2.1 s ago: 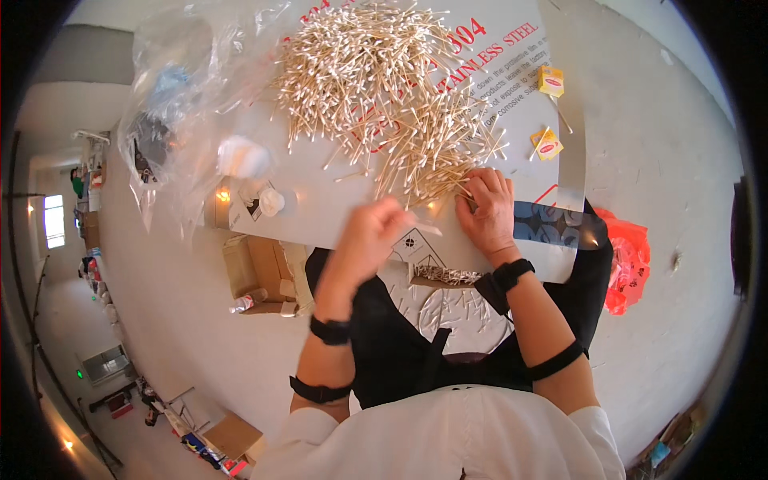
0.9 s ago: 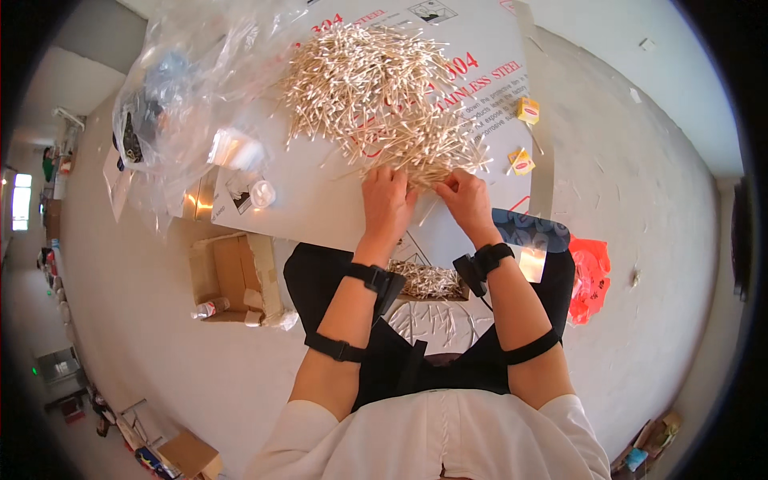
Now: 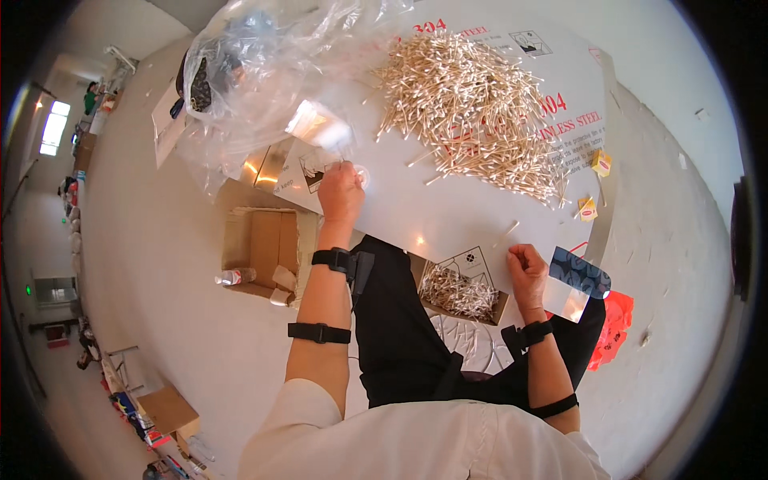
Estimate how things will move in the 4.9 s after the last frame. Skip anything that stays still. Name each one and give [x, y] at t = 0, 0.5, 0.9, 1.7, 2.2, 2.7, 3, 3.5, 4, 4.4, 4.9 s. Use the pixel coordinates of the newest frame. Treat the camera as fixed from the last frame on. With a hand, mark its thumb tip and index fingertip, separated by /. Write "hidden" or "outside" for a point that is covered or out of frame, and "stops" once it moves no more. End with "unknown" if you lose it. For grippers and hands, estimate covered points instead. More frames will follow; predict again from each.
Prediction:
small clear plastic bag: hidden [312, 125] [314, 123] [491, 282] [532, 309] [535, 298] [527, 312] [546, 303] [567, 305] [569, 302] [590, 304]
left hand: [356, 178]/[352, 176] [311, 135]/[309, 138] [315, 133]/[313, 137] [484, 308]/[484, 305] [361, 170]/[355, 170] [454, 226]/[447, 230] [531, 304]/[527, 299] [547, 307]/[539, 308] [566, 310]/[559, 313] [562, 311]/[556, 312] [580, 302]/[593, 306]
right hand: [511, 256]/[512, 254] [510, 258]/[511, 256] [508, 261]/[511, 259] [493, 286]/[485, 289] [541, 311]/[534, 311] [543, 300]/[537, 304] [533, 305]/[528, 311] [547, 305]/[544, 308] [569, 308]/[563, 310] [570, 306]/[564, 310] [575, 316]/[581, 316]

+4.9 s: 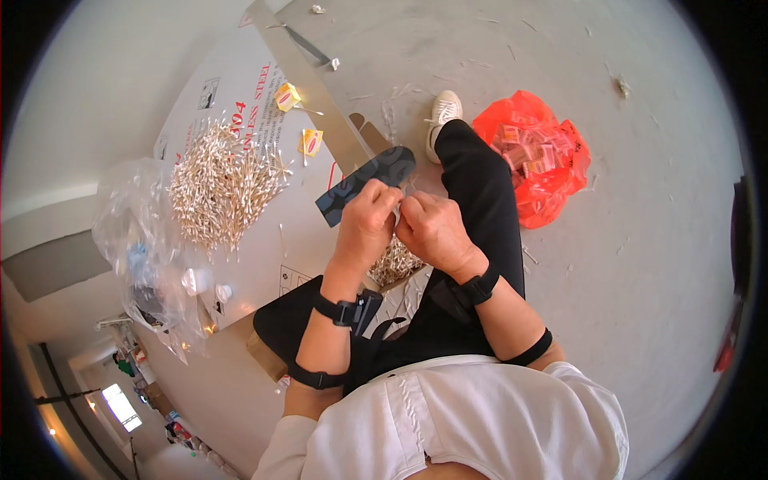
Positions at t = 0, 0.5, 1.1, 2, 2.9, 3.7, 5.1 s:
small clear plastic bag: [402, 194] [420, 125] [421, 133] [422, 130] [389, 168] [398, 168] [384, 171]
single cotton swab: [282, 240] [282, 240] [282, 240] [282, 240] hidden hidden [302, 237]
left hand: [387, 207]/[397, 197] [407, 127]/[403, 122] [407, 141]/[401, 137] [399, 139]/[403, 133] [364, 165]/[365, 155] [352, 211]/[344, 204] [311, 225]/[283, 213]
right hand: [402, 221]/[406, 215] [433, 154]/[428, 162] [421, 156]/[422, 160] [421, 158]/[420, 162] [384, 200]/[392, 202] [409, 186]/[419, 191] [322, 225]/[320, 221]

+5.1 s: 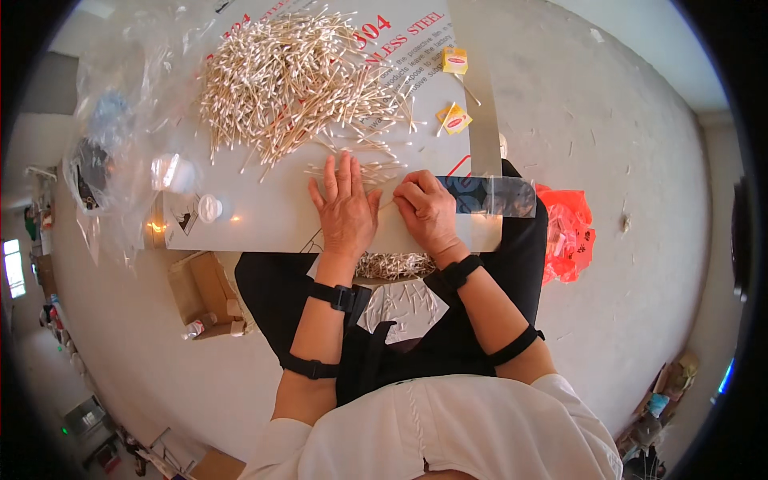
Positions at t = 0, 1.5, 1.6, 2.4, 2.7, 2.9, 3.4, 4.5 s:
small bunch of cotton swabs: [366, 172] [386, 188] [385, 189] [364, 191] [365, 191] [371, 189] [379, 188] [381, 185]
left hand: [373, 191]/[352, 160] [393, 207]/[381, 169] [376, 202]/[369, 167] [334, 202]/[334, 194] [322, 186]/[321, 181] [356, 183]/[354, 177] [370, 206]/[367, 185] [369, 210]/[358, 178]
right hand: [398, 199]/[401, 195] [420, 192]/[421, 170] [420, 193]/[421, 169] [390, 201]/[387, 183] [392, 199]/[388, 187] [394, 198]/[390, 185] [401, 181]/[398, 170] [409, 190]/[400, 172]

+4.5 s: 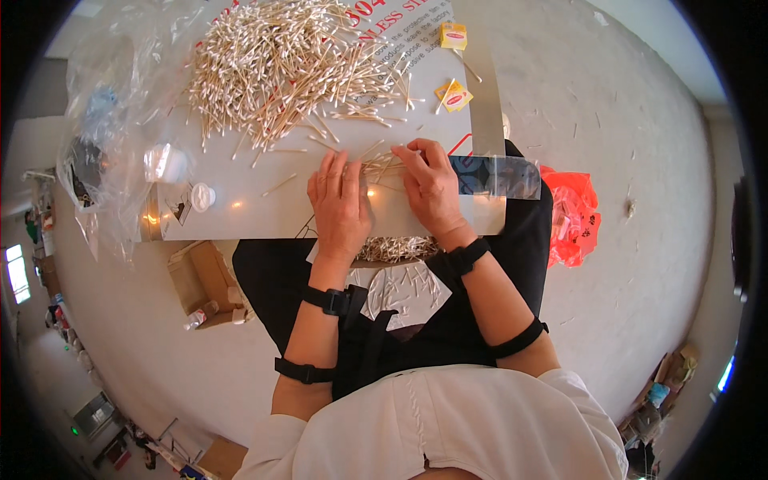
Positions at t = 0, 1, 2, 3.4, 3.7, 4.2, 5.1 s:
left hand: [367, 192]/[355, 159] [361, 178]/[359, 171] [361, 168]/[358, 161] [366, 176]/[368, 167] [365, 190]/[365, 174] [401, 204]/[366, 158] [358, 163]/[351, 152]
right hand: [409, 170]/[399, 152] [409, 179]/[408, 170] [406, 170]/[405, 158] [409, 179]/[409, 173] [412, 185]/[412, 177] [421, 187]/[421, 175] [417, 182]/[415, 164]

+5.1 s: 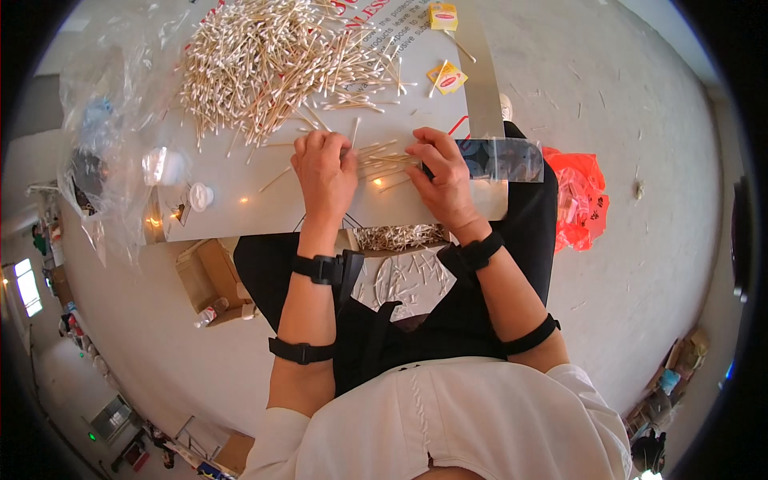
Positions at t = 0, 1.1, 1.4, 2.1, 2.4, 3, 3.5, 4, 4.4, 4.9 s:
small bunch of cotton swabs: [382, 163] [382, 158] [386, 161] [380, 154] [386, 150] [396, 160] [388, 154] [393, 151] [385, 149] [384, 149]
left hand: [353, 152]/[344, 142] [379, 169]/[337, 134] [352, 152]/[337, 123] [360, 164]/[347, 138] [338, 160]/[335, 138] [404, 181]/[383, 137] [360, 145]/[339, 119] [391, 157]/[375, 139] [409, 186]/[402, 178] [386, 181]/[387, 177]
right hand: [413, 168]/[410, 150] [429, 138]/[422, 114] [421, 135]/[415, 113] [413, 175]/[405, 153] [391, 205]/[384, 197] [425, 177]/[422, 162] [419, 128]/[414, 109] [434, 126]/[429, 111] [436, 148]/[434, 141] [414, 157]/[415, 150]

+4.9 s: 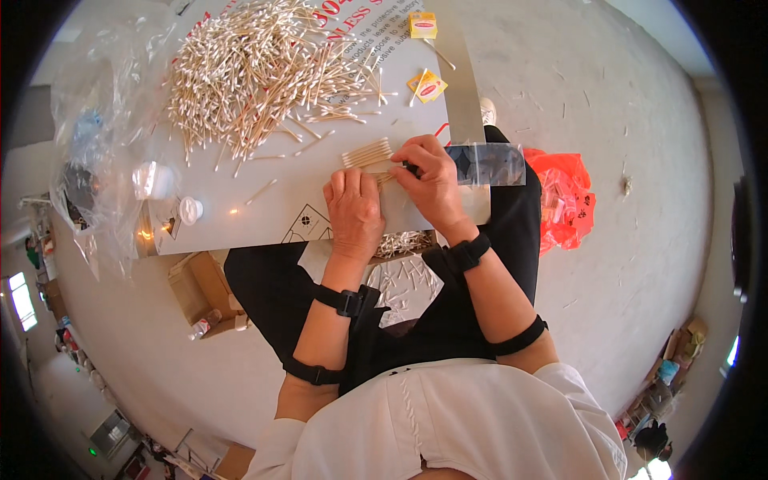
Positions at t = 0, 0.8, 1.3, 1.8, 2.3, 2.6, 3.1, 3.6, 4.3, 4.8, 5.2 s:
small bunch of cotton swabs: [368, 158] [370, 157] [368, 156] [374, 159] [375, 161] [371, 160] [380, 163] [384, 162] [383, 162] [393, 160] [392, 161]
left hand: [372, 189]/[372, 185] [369, 195]/[377, 181] [371, 192]/[376, 182] [379, 188]/[370, 160] [405, 199]/[371, 150] [348, 156]/[328, 129] [338, 146]/[343, 124] [384, 185]/[367, 138] [345, 149]/[332, 123] [409, 187]/[377, 138] [407, 188]/[378, 139]
right hand: [398, 165]/[398, 158] [410, 163]/[410, 156] [391, 172]/[394, 172] [399, 164]/[398, 160] [424, 151]/[415, 135] [420, 130]/[407, 112] [408, 132]/[396, 116] [435, 129]/[415, 119] [431, 136]/[414, 117] [427, 166]/[425, 154] [424, 174]/[420, 168]

